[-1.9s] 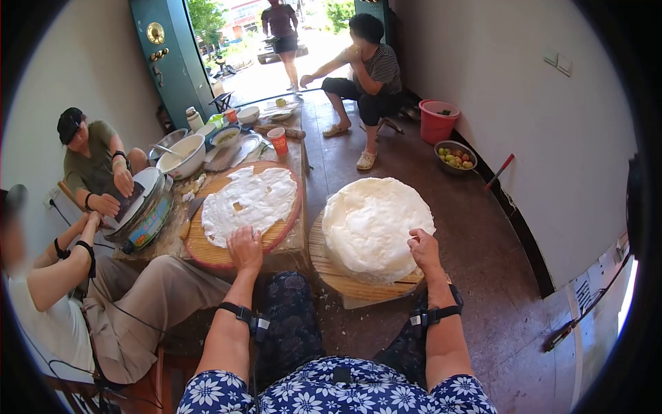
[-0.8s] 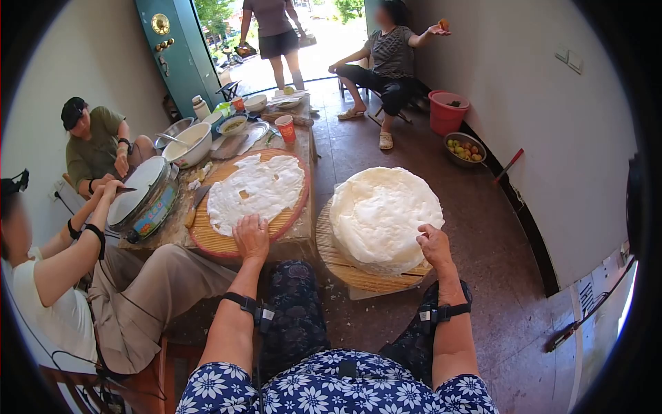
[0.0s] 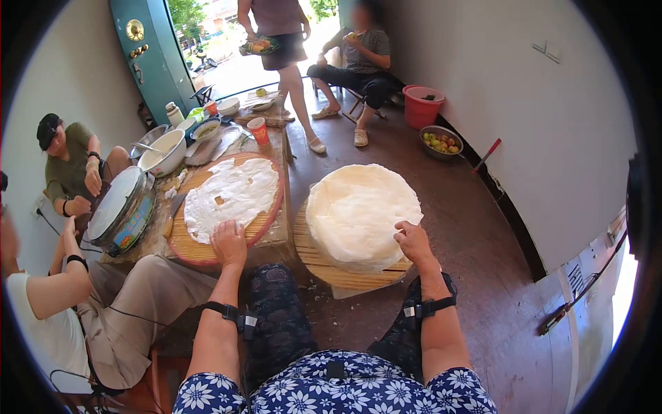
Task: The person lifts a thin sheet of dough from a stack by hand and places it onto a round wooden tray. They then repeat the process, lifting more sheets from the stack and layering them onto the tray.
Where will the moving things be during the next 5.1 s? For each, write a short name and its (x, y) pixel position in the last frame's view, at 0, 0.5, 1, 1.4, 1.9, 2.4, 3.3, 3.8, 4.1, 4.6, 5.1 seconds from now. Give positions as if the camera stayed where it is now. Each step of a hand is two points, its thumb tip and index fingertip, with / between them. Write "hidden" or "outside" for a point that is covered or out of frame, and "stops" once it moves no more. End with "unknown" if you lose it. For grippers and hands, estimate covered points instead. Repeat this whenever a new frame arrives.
left hand: (240, 227)/(233, 222) (239, 227)/(233, 222) (239, 227)/(234, 222) (238, 227)/(234, 222) (238, 226)/(234, 222) (239, 226)/(235, 222) (263, 225)/(260, 211) (352, 260)/(357, 236) (348, 270)/(366, 242) (349, 264)/(364, 236) (349, 262)/(361, 234)
right hand: (397, 235)/(398, 228) (397, 236)/(397, 228) (395, 236)/(396, 228) (396, 236)/(395, 228) (396, 236)/(396, 229) (395, 236)/(395, 228) (424, 211)/(425, 209) (418, 214)/(421, 213) (421, 211)/(424, 210) stops

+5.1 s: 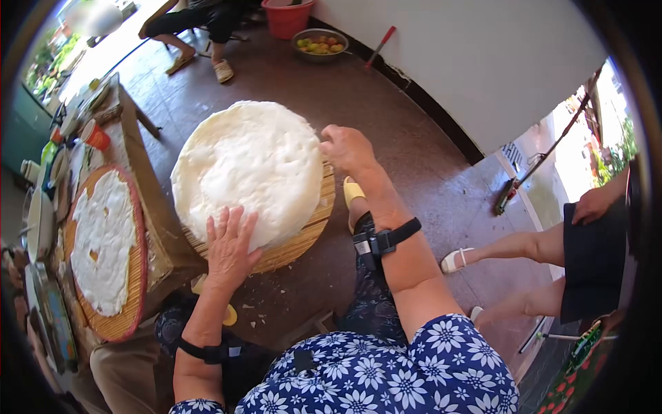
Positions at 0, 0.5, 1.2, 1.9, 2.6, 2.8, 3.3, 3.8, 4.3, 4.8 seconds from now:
thin white dough sheet: (247, 172) (248, 171) (249, 173) (247, 172) (223, 174) (175, 175) (88, 243) (105, 244) stops
left hand: (255, 252)/(252, 214) (215, 240)/(186, 218) (203, 235)/(191, 223) (203, 226)/(194, 209) (163, 241)/(155, 208) (121, 263)/(112, 228) (74, 301)/(65, 283) (90, 292)/(84, 287) (92, 289)/(86, 285) (90, 290)/(78, 285)
right hand: (322, 144)/(326, 139) (316, 144)/(316, 134) (312, 135)/(311, 121) (296, 135)/(296, 121) (272, 132)/(273, 115) (217, 130)/(219, 111) (108, 207)/(103, 192) (135, 207)/(135, 185) (256, 197)/(251, 180) (357, 216)/(359, 204)

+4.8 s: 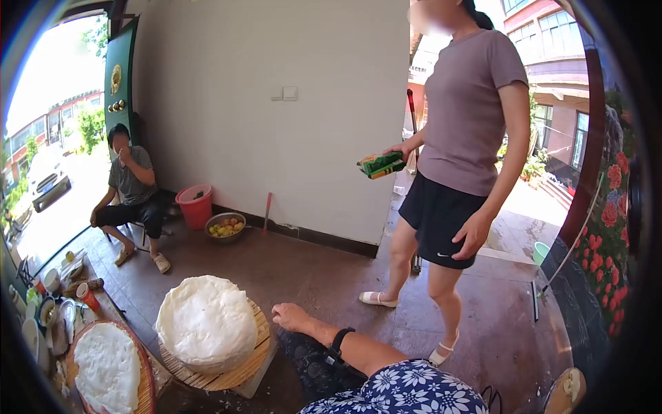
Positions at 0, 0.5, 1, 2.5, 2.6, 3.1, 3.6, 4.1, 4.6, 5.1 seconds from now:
left hand: (98, 410)/(85, 403) (101, 410)/(89, 401) (105, 407)/(92, 401) (175, 349)/(165, 339) (171, 348)/(161, 338) (177, 352)/(165, 343) (175, 350)/(165, 345) stops
right hand: (276, 318)/(276, 312) (276, 319)/(275, 315) (277, 318)/(277, 313) (279, 317)/(279, 311) (279, 317)/(278, 310) (223, 287)/(221, 286) (246, 288)/(246, 286) (235, 288)/(236, 282) (231, 284)/(231, 277) (233, 284)/(233, 277)

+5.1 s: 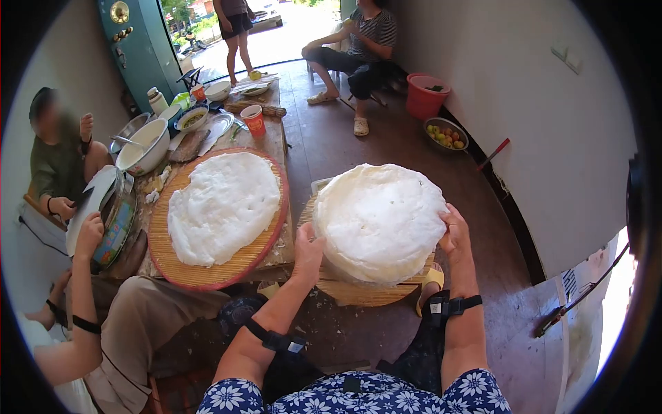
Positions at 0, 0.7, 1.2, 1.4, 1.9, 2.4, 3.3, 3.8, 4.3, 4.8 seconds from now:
thin white dough sheet: (379, 216) (382, 211) (380, 215) (382, 209) (267, 180) (210, 210) stops
left hand: (325, 238)/(313, 224) (343, 247)/(345, 241) (338, 225)/(336, 215) (340, 223)/(338, 211) (229, 223)/(223, 200) (169, 232)/(158, 224) (173, 241)/(164, 227) (174, 242)/(167, 227) (174, 242)/(167, 228) (167, 237)/(159, 227)
right hand: (441, 214)/(442, 203) (444, 210)/(446, 199) (440, 216)/(443, 201) (440, 214)/(445, 196) (362, 173)/(366, 146) (269, 202)/(275, 179) (272, 194)/(277, 174) (277, 197)/(279, 179) (278, 194)/(278, 181) (354, 206)/(354, 194)

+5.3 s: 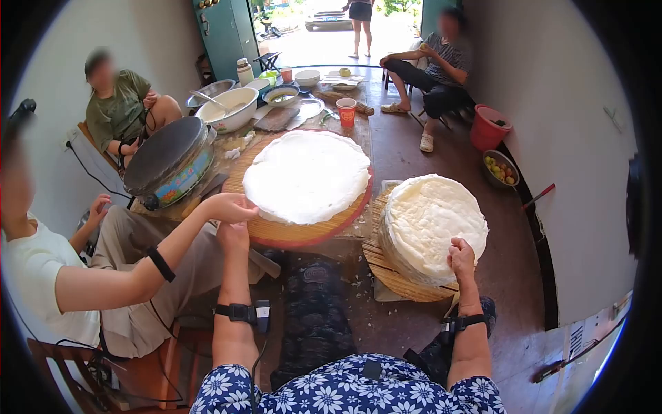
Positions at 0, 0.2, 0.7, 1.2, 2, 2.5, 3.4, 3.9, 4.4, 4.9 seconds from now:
left hand: (224, 209)/(229, 199) (226, 219)/(229, 213) (262, 218)/(260, 216) (269, 219)/(271, 218) (281, 200)/(277, 193) (283, 209)/(278, 202) (269, 214)/(273, 211) (381, 231)/(381, 225) (386, 230)/(385, 215) (400, 222)/(391, 209)
right hand: (451, 247)/(450, 240) (455, 240)/(454, 232) (461, 240)/(459, 233) (461, 242)/(460, 234) (455, 245)/(454, 238) (457, 246)/(456, 239) (468, 242)/(467, 235) (490, 234)/(489, 229) (485, 243)/(485, 241) (485, 235)/(486, 230)

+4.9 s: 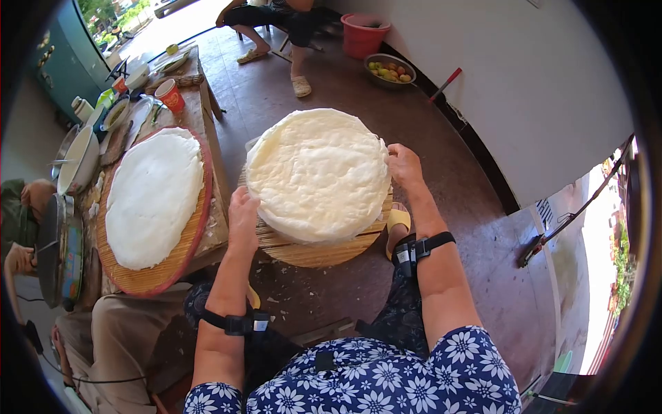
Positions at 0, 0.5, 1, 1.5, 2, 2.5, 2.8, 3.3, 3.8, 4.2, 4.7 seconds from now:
thin cream-colored dough sheet: (317, 173) (313, 174) (313, 173) (316, 167) (156, 154) (143, 202) (143, 203) (145, 202) (149, 200) stops
left hand: (257, 201)/(247, 186) (256, 201)/(245, 189) (262, 195)/(249, 190) (270, 200)/(266, 180) (98, 200)/(90, 180) (95, 232)/(93, 224) (109, 231)/(100, 222) (112, 233)/(102, 222) (113, 233)/(106, 223) (107, 233)/(105, 223) (190, 226)/(170, 203)
right hand: (385, 159)/(386, 151) (374, 160)/(369, 149) (374, 162)/(367, 152) (377, 157)/(371, 144) (226, 147)/(217, 128) (175, 195)/(172, 187) (169, 214)/(167, 205) (181, 208)/(181, 205) (236, 190)/(238, 178) (353, 169)/(350, 161) (369, 168)/(364, 162)

